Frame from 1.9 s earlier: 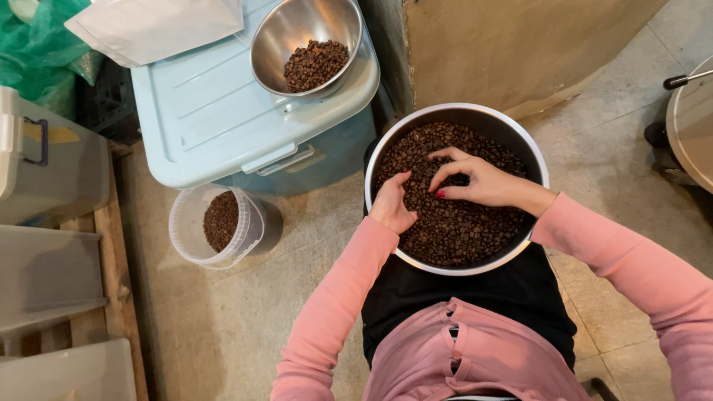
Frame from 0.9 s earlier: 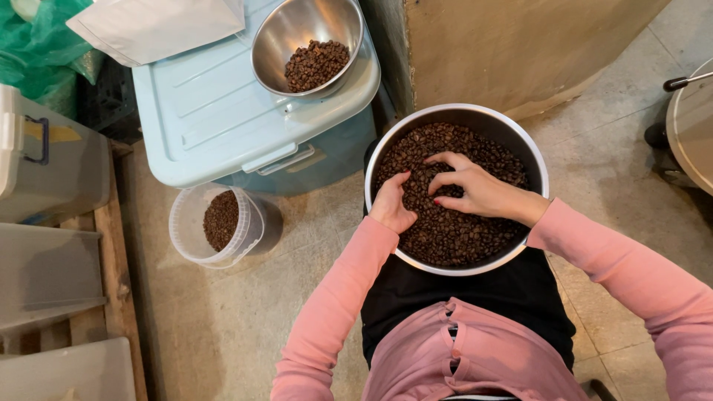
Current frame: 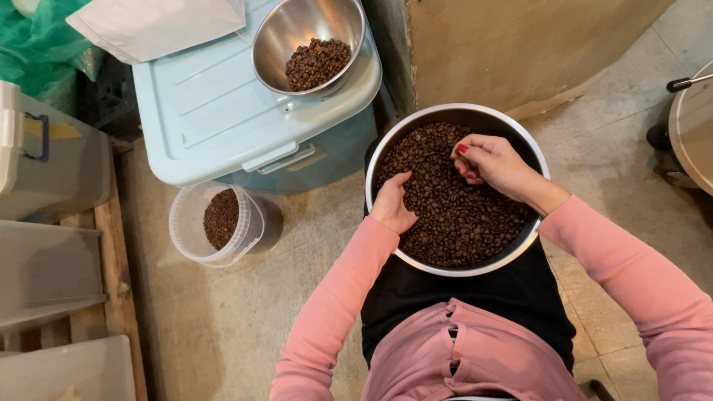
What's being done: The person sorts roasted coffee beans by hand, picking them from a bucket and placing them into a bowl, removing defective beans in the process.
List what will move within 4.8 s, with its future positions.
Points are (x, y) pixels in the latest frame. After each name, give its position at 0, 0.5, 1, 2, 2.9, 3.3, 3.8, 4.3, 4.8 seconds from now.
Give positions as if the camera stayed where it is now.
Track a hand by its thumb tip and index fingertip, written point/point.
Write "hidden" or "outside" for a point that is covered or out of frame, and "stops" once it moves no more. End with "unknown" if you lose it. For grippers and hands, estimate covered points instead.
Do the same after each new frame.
small bunch of roasted coffee beans: (457, 153) (466, 166) (463, 169) (459, 176) (458, 184) (466, 181) (476, 176) (473, 207) hidden
left hand: (411, 168)/(419, 176) (411, 169)/(419, 176) (413, 169)/(422, 176) (417, 169)/(423, 175) (417, 168)/(425, 172) (419, 184)/(403, 188) (424, 173)/(435, 192) (420, 174)/(434, 188) (428, 170)/(430, 187)
right hand: (462, 146)/(456, 157) (463, 157)/(455, 162) (449, 194)/(442, 193) (472, 175)/(461, 175) (469, 181)/(461, 182) (483, 179)/(475, 195) (488, 178)/(476, 178) (487, 206)/(477, 201) (492, 207)/(486, 200)

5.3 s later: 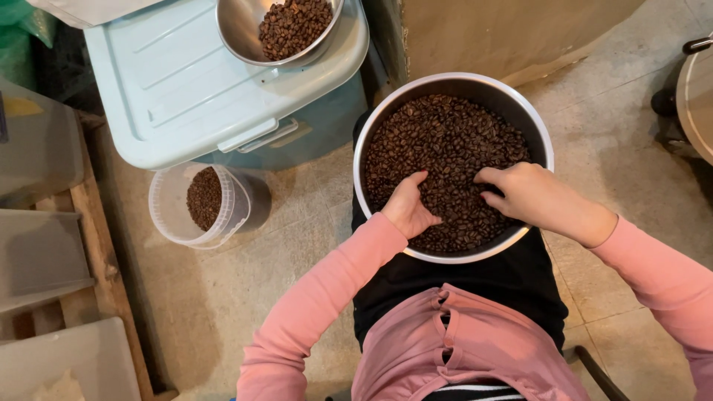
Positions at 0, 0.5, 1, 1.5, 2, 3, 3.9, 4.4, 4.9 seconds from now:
small bunch of roasted coffee beans: hidden hidden (452, 155) (449, 125) (450, 136) (452, 161) (435, 173) hidden hidden
left hand: (428, 161)/(426, 182) (422, 165)/(427, 181) (420, 163)/(422, 181) (415, 161)/(415, 180) (416, 160)/(415, 181) (407, 159)/(411, 175) (406, 159)/(420, 167) stops
right hand: (490, 196)/(483, 185) (456, 165)/(450, 159) (466, 153)/(461, 152) (462, 129)/(448, 123) (452, 133)/(444, 128) (465, 161)/(449, 159) (448, 169)/(441, 169) (489, 137)/(477, 144) (444, 181)/(431, 179)

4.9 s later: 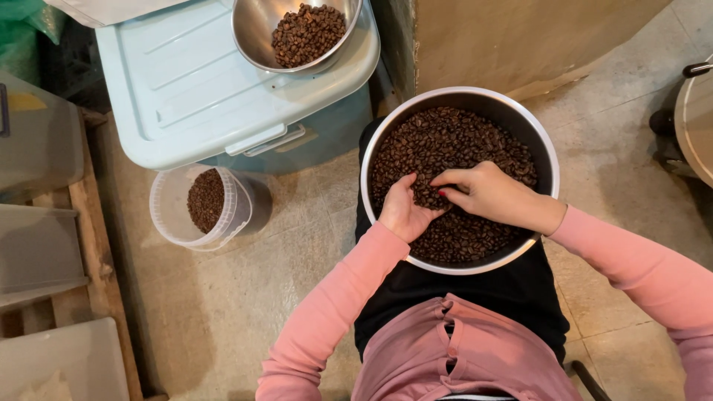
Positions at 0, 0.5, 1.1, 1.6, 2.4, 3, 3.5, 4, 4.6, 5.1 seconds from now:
left hand: (413, 166)/(422, 176) (412, 165)/(426, 174) (412, 165)/(417, 165) (440, 185)/(426, 194) (437, 182)/(430, 192) (439, 180)/(430, 194) (440, 182)/(430, 197) (438, 186)/(437, 199) (436, 180)/(432, 194) (429, 181)/(430, 189)
right hand: (451, 189)/(438, 187) (446, 185)/(438, 183) (475, 161)/(470, 161) (476, 200)/(462, 212) (467, 216)/(452, 208) (476, 197)/(468, 190) (478, 215)/(466, 211) (502, 184)/(493, 179) (472, 205)/(462, 195) (493, 167)/(489, 159)

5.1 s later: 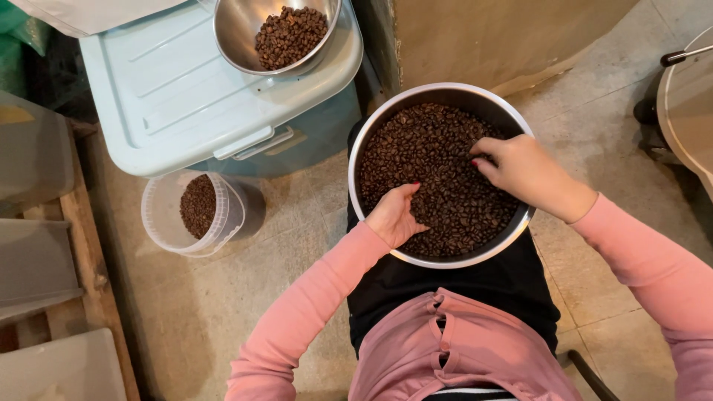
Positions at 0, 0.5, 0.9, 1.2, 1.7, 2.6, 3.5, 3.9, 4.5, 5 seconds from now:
small bunch of roasted coffee beans: hidden hidden hidden hidden hidden hidden hidden hidden (448, 150) (473, 147)
right hand: (480, 162)/(476, 154) (472, 157)/(472, 156) (487, 155)/(476, 168) (489, 152)/(483, 165) (483, 189)/(469, 189) (462, 195)/(451, 186) (455, 145)/(445, 137) (452, 149)/(446, 141) (456, 148)/(449, 151) (471, 138)/(467, 143)

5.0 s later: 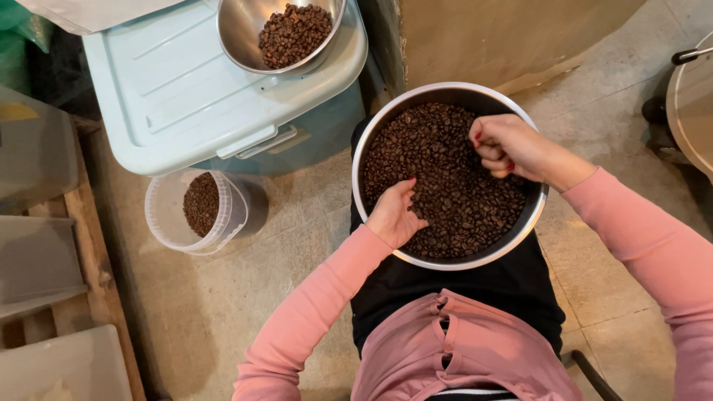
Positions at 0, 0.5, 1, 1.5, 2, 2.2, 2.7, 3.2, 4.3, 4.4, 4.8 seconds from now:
small bunch of roasted coffee beans: (479, 145) (482, 157) (484, 169) hidden hidden hidden hidden hidden hidden hidden hidden
left hand: (417, 172)/(416, 183) (407, 178)/(403, 182) (433, 184)/(457, 188) (431, 164)/(429, 185) (427, 167)/(422, 185) (430, 162)/(422, 183) (433, 175)/(429, 183) (425, 183)/(442, 182) (424, 169)/(423, 185) (424, 172)/(420, 187) (420, 166)/(413, 185)
right hand: (477, 136)/(473, 140) (498, 137)/(491, 149) (498, 170)/(484, 171) (493, 186)/(482, 186) (474, 192)/(462, 187) (477, 185)/(466, 180) (468, 228)/(454, 226) (455, 237)/(444, 231) (440, 238)/(438, 230) (439, 239)/(437, 232) (449, 227)/(443, 227)

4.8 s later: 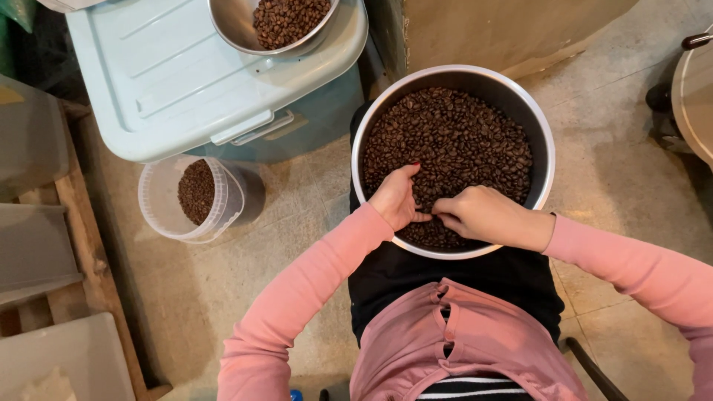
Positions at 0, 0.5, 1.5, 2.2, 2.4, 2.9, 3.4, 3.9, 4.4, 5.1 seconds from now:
small bunch of roasted coffee beans: hidden hidden (395, 129) (280, 33) hidden hidden hidden hidden hidden hidden
left hand: (421, 153)/(413, 173) (425, 152)/(413, 172) (413, 164)/(417, 175) (413, 205)/(421, 193) (397, 191)/(404, 184) (392, 187)/(397, 186) (395, 188)/(401, 187) (396, 188)/(401, 188) (398, 189)/(401, 191) (400, 191)/(402, 194)
right hand: (448, 216)/(443, 217) (439, 229)/(430, 224) (402, 127)/(399, 128) (277, 40)/(271, 28) (307, 97)/(301, 87) (384, 148)/(380, 135) (387, 145)/(387, 140) (393, 147)/(391, 141) stops

